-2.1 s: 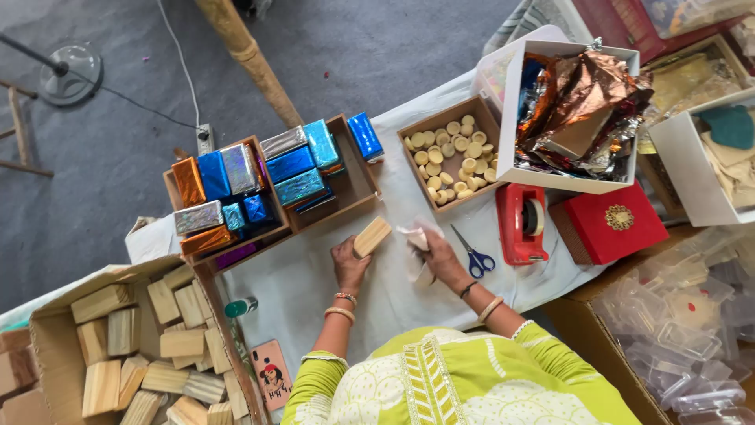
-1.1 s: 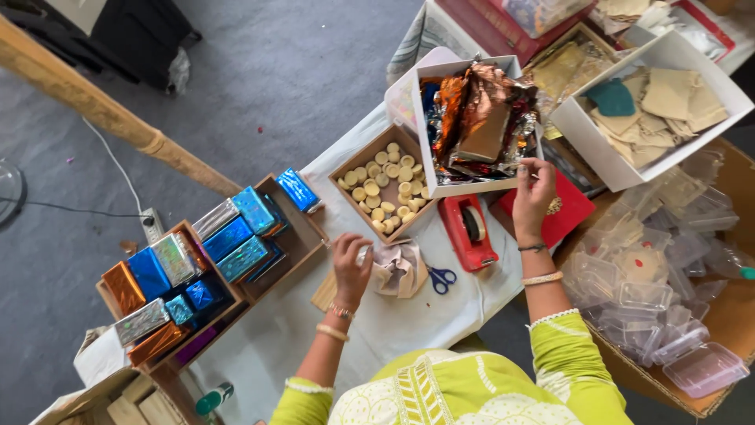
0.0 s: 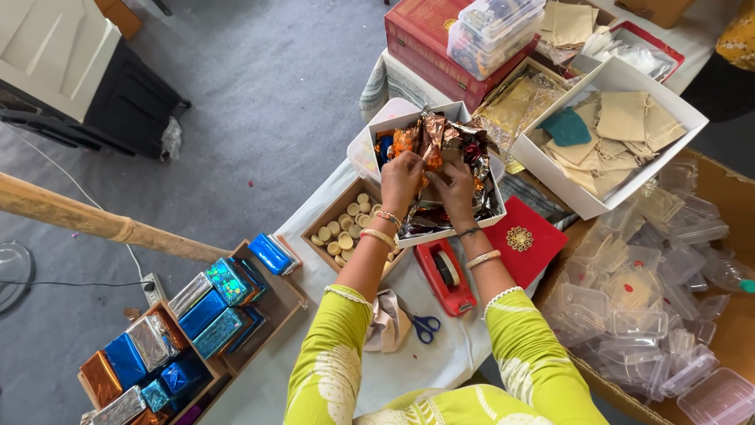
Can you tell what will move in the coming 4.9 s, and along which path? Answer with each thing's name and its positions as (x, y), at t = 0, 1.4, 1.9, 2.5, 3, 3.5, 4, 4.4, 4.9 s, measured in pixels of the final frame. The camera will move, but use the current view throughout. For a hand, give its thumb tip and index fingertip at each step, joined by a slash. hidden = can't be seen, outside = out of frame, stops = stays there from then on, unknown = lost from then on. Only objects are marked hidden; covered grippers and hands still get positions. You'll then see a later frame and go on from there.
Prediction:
plain wooden block: (305, 353) (305, 353) (305, 353) (305, 353) (305, 353) (305, 353) (305, 353) (302, 354) (311, 329)
copper and silver foil sheet: (435, 138) (380, 161) (346, 228) (328, 345) (324, 387) (321, 395) (322, 397) (319, 406) (326, 385)
orange foil sheet: (407, 141) (436, 145) (431, 167) stops
left hand: (424, 163)/(417, 159) (353, 164)/(354, 159) (291, 221)/(295, 220) (289, 336)/(289, 327) (289, 359)/(287, 355) (296, 397)/(277, 397) (299, 393)/(295, 384) (291, 393)/(286, 388) (294, 373)/(290, 371)
right hand: (427, 174)/(437, 170) (425, 192)/(444, 158) (441, 187)/(457, 166) (448, 227)/(449, 211) (338, 344)/(335, 316) (340, 349)/(331, 331) (314, 330)/(314, 331) (321, 356)/(305, 339) (319, 343)/(322, 322)

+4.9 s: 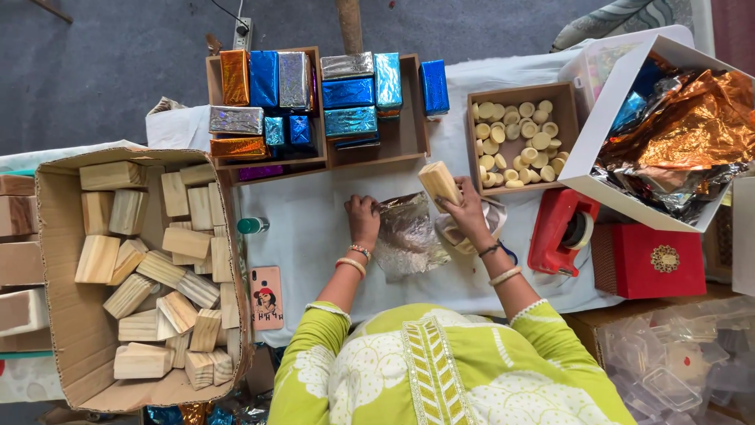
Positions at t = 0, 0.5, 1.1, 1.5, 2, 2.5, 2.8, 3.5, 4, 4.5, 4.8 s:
plain wooden block: (439, 184) (405, 213) (407, 219) (411, 219) hidden hidden hidden hidden hidden hidden hidden
copper and silver foil sheet: (408, 236) (412, 234) (410, 228) (412, 232) (411, 234) (413, 233) (414, 234) (416, 232) (415, 228) (416, 217) (414, 217)
left hand: (375, 208)/(374, 204) (385, 194)/(387, 190) (391, 186)/(386, 184) (393, 210)/(390, 206) (394, 223)/(398, 213) (392, 230)/(396, 226) (404, 238)/(398, 227) (396, 224)/(402, 219) (395, 222)/(403, 212) stops
right hand: (436, 200)/(449, 185) (420, 224)/(413, 208) (419, 234)/(416, 218) (431, 205)/(434, 179) (434, 232)/(431, 225) (437, 233)/(433, 228) (441, 234)/(433, 225) (441, 233)/(439, 224) (431, 224)/(420, 212) (434, 245)/(430, 226) (429, 231)/(422, 220)

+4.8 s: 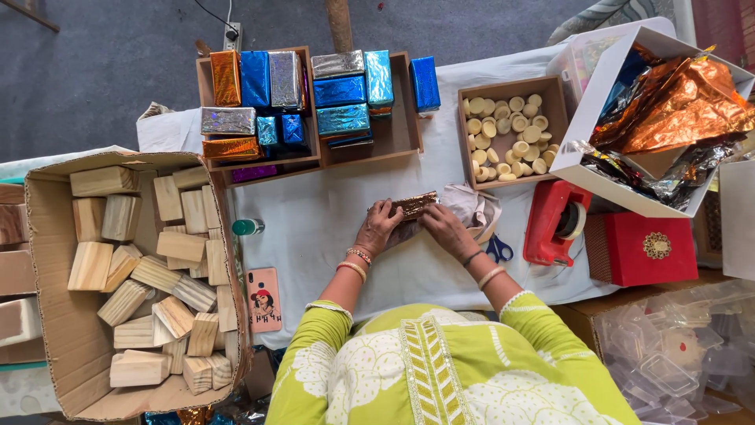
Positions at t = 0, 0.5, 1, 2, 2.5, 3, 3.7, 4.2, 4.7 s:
left hand: (392, 221)/(401, 207) (400, 246)/(396, 214) (395, 247)/(397, 220) (374, 208)/(366, 201) (400, 212)/(395, 202) (398, 213)/(390, 207) (397, 209)/(387, 205) (395, 210)/(381, 199) (388, 209)/(386, 207)
right hand: (426, 227)/(419, 216) (420, 212)/(421, 204) (421, 210)/(422, 205) (419, 209)/(419, 204) (419, 208)/(418, 202) (420, 212)/(421, 206) (435, 197)/(436, 194) (428, 210)/(428, 203) (430, 203)/(421, 198)

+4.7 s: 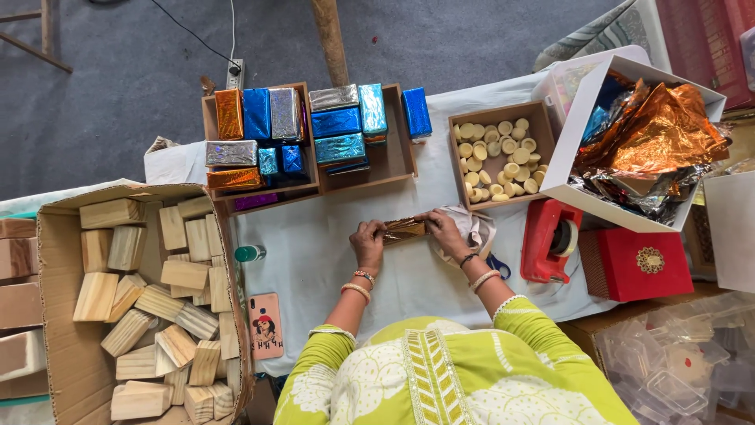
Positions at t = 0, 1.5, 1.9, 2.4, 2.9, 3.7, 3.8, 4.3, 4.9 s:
left hand: (384, 228)/(382, 227) (382, 234)/(375, 237) (380, 233)/(372, 236) (378, 231)/(370, 228) (397, 228)/(395, 223) (396, 227)/(396, 227) (395, 227)/(396, 227) (377, 230)/(371, 222) (395, 237)/(401, 232)
right hand: (425, 221)/(416, 217) (420, 223)/(423, 218) (419, 222)/(424, 218) (421, 224)/(425, 218) (422, 224)/(429, 219) (438, 214)/(442, 211) (447, 206)/(450, 202) (411, 231)/(412, 220) (412, 231)/(412, 221)

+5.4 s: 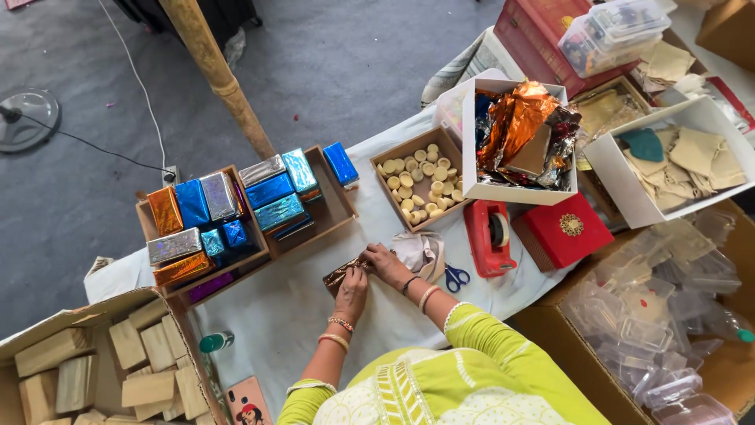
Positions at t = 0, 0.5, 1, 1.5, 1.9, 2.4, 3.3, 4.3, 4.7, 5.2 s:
left hand: (359, 282)/(359, 272) (361, 278)/(364, 263) (363, 278)/(365, 263) (363, 277)/(364, 262) (360, 275)/(363, 261) (359, 277)/(361, 261) (357, 282)/(355, 265) (355, 280)/(355, 261) (354, 277)/(356, 260) (363, 270)/(353, 245)
right hand: (365, 269)/(361, 260) (441, 251)/(438, 240) (507, 249)/(509, 249) (511, 247)/(514, 247) (506, 260)/(519, 253) (504, 266)/(506, 267) (361, 259)/(360, 255) (364, 255)/(365, 236) (366, 251)/(367, 244) (389, 263)/(388, 267)

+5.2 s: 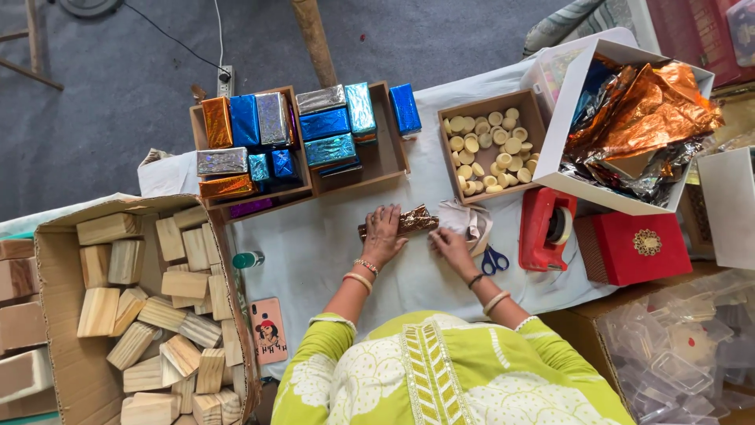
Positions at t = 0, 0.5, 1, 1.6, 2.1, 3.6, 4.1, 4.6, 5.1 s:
copper and silver foil sheet: (400, 222) (411, 203) (406, 207) (411, 200) (408, 201) (407, 200) (405, 203) (405, 209) (406, 209)
left hand: (404, 236)/(399, 209) (414, 219)/(395, 198) (405, 211)/(401, 198) (407, 200)/(404, 194) (409, 196)/(407, 191) (402, 219)/(403, 201) (399, 224)/(404, 205) (402, 225)/(405, 206) (401, 216)/(402, 197)
right hand: (431, 234)/(429, 238) (407, 214)/(411, 198) (408, 218)/(407, 194) (418, 204)/(424, 187) (418, 207)/(418, 193) (410, 205)/(408, 186) (404, 198)/(401, 194) (411, 214)/(403, 201) (417, 215)/(402, 208)

